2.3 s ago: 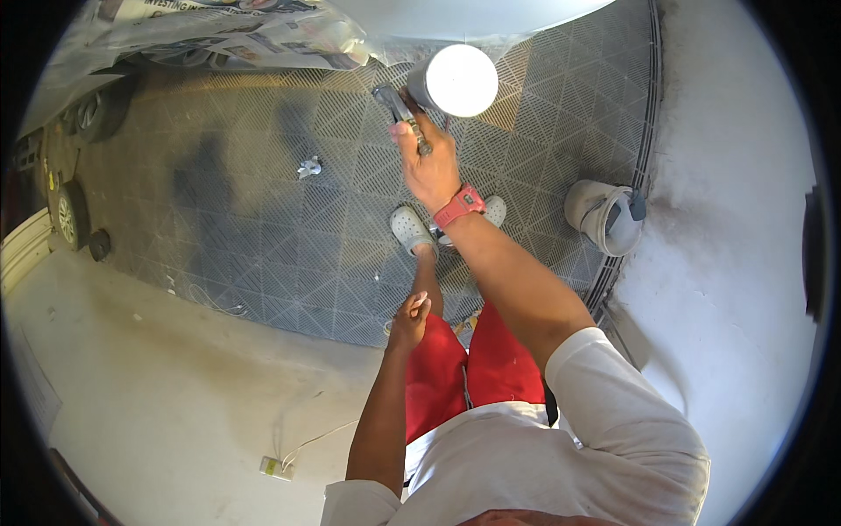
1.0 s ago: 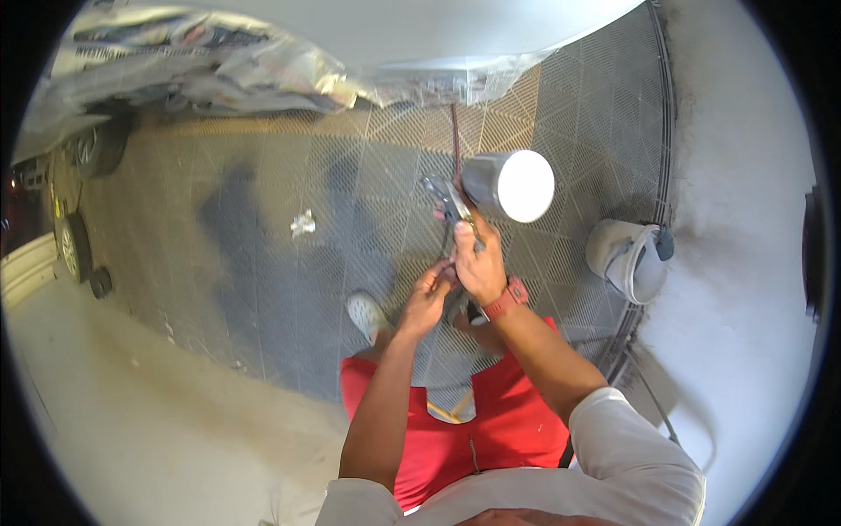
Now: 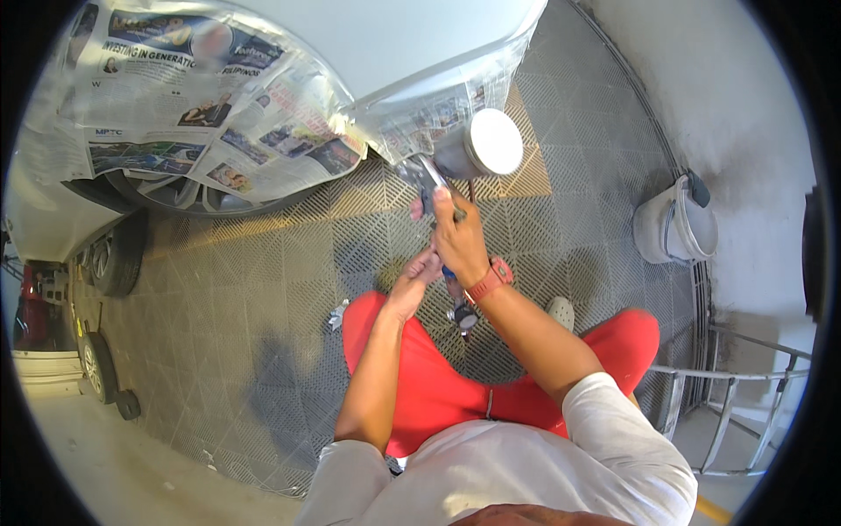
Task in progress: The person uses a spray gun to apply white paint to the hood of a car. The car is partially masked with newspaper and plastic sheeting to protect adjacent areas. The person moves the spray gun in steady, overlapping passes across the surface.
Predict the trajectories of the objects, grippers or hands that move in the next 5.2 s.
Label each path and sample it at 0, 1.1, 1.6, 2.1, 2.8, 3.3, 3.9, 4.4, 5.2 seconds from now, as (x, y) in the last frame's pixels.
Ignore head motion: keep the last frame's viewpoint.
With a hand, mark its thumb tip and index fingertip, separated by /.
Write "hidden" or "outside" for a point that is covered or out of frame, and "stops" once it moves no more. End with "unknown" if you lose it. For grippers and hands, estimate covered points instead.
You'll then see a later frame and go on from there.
metal spray gun with paint cup and air hose: (444, 178) (476, 127) (568, 105) (563, 98) (616, 71) (582, 48) (558, 27) (680, 19) outside
left hand: (434, 256)/(445, 249) (411, 246)/(422, 244) (410, 247)/(421, 244) (415, 240)/(429, 231) (596, 166)/(601, 172) (560, 173)/(569, 172) (423, 264)/(426, 261) stops
right hand: (439, 189)/(421, 208) (470, 133)/(451, 156) (571, 86)/(542, 105) (569, 79)/(530, 99) (629, 54)/(590, 69) (593, 38)/(547, 71) (566, 18)/(525, 54) outside/(644, 10) unknown

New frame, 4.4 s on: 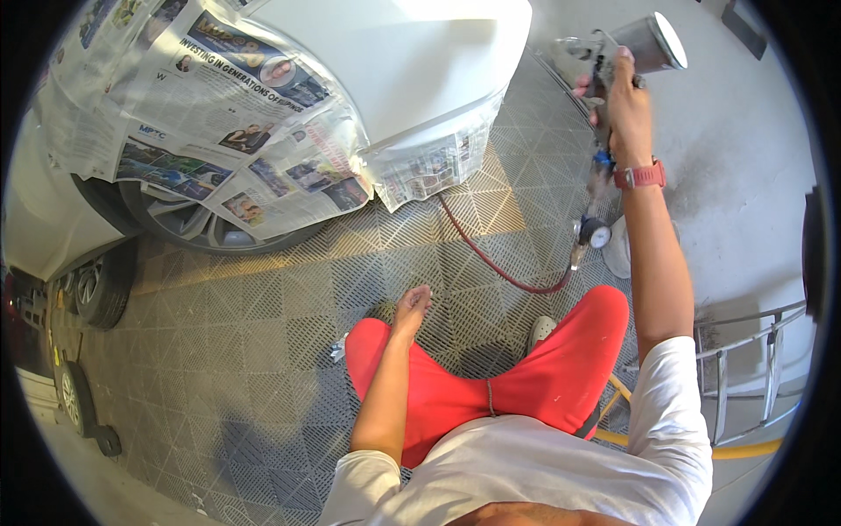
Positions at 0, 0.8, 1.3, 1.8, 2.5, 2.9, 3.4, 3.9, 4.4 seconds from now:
metal spray gun with paint cup and air hose: (611, 68) (562, 25) (586, 3) (335, 18) outside outside outside (570, 16) (609, 101)
right hand: (619, 50)/(588, 67) (574, 8)/(544, 34) outside/(571, 6) outside/(340, 51) outside unknown

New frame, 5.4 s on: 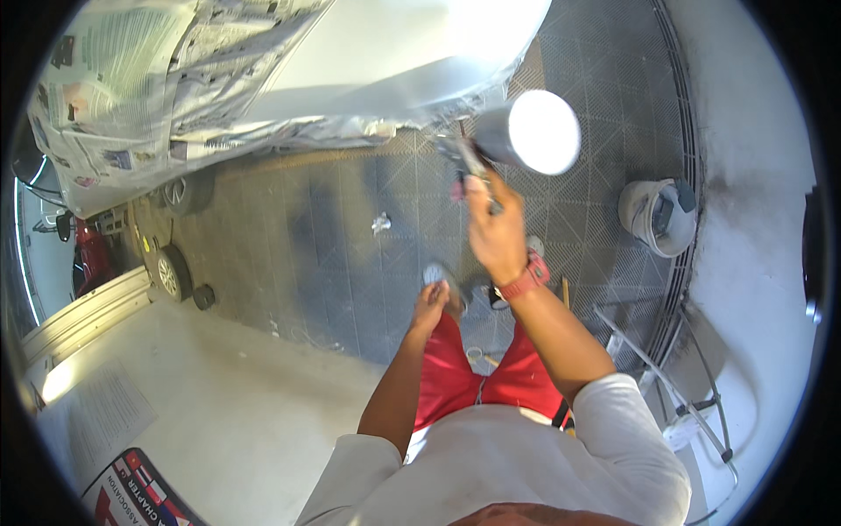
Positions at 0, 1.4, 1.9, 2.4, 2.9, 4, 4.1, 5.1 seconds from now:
metal spray gun with paint cup and air hose: (486, 149) (349, 185) (482, 168) (361, 129) (649, 22) (622, 90) (632, 81) (571, 110)
left hand: (444, 284)/(443, 284) (378, 265)/(392, 255) (440, 267)/(465, 258) (356, 306)/(362, 305) (387, 305)/(384, 300) (461, 322)/(452, 309) (464, 321)/(455, 307) (469, 337)/(461, 327)
right hand: (470, 184)/(467, 166) (314, 222)/(330, 213) (430, 201)/(426, 234) (343, 163)/(348, 153) (657, 43)/(584, 76) (613, 116)/(595, 98) (630, 98)/(610, 82) (563, 126)/(559, 117)

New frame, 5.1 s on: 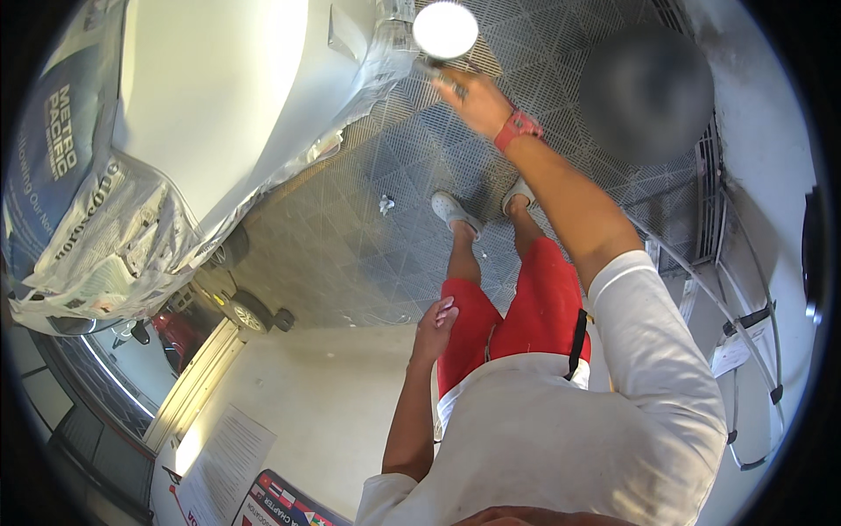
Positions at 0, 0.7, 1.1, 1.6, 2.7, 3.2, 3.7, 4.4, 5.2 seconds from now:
metal spray gun with paint cup and air hose: (440, 58) outside hidden hidden hidden hidden hidden hidden hidden
left hand: (455, 309)/(451, 299) (461, 246)/(455, 237) (460, 172)/(454, 173) (460, 59)/(460, 70) outside outside outside unknown
right hand: (434, 86)/(437, 70) outside unknown

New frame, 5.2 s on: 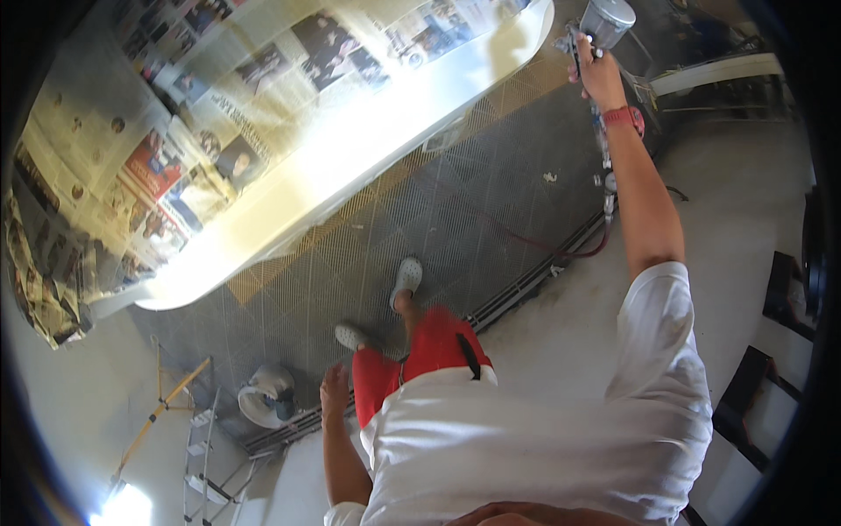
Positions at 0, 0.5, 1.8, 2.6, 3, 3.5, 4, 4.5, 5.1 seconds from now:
metal spray gun with paint cup and air hose: (586, 39) (326, 212) (531, 116) (584, 92) (386, 249) (220, 340) (396, 264) (567, 139) (605, 100)
left hand: (344, 371)/(338, 367) (333, 378)/(331, 372) (359, 378)/(356, 375) (374, 392)/(368, 388) (347, 393)/(342, 387) (330, 437)/(332, 435) (341, 411)/(339, 407) (382, 373)/(373, 368) (406, 334)/(395, 332)
right hand: (577, 35)/(574, 59) (314, 220)/(328, 230) (527, 121)/(520, 138) (576, 95)/(565, 101) (379, 272)/(375, 257) (218, 362)/(220, 344) (390, 287)/(387, 266) (563, 146)/(548, 148) (608, 108)/(588, 110)

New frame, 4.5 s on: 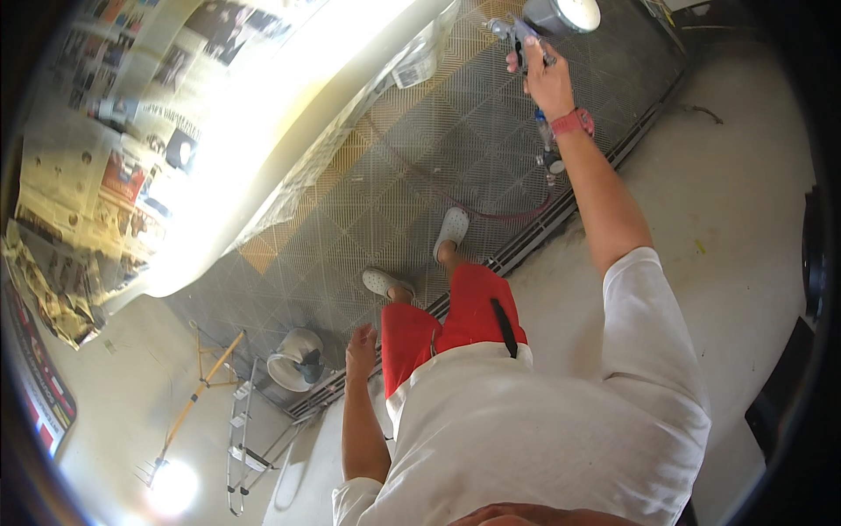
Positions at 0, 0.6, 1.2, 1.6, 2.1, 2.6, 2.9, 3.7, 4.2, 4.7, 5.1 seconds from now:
metal spray gun with paint cup and air hose: (532, 32) outside outside outside hidden hidden hidden hidden hidden hidden outside
left hand: (374, 331)/(368, 325) (397, 287)/(388, 285) (462, 123)/(449, 127) (537, 215)/(524, 220) (572, 152)/(555, 157) (586, 168)/(569, 175) (584, 167)/(568, 176) (595, 163)/(580, 172) (590, 135)/(576, 143) (567, 68)/(554, 79) (558, 5)/(546, 15)
right hand: (526, 40)/(515, 48) outside outside outside unknown

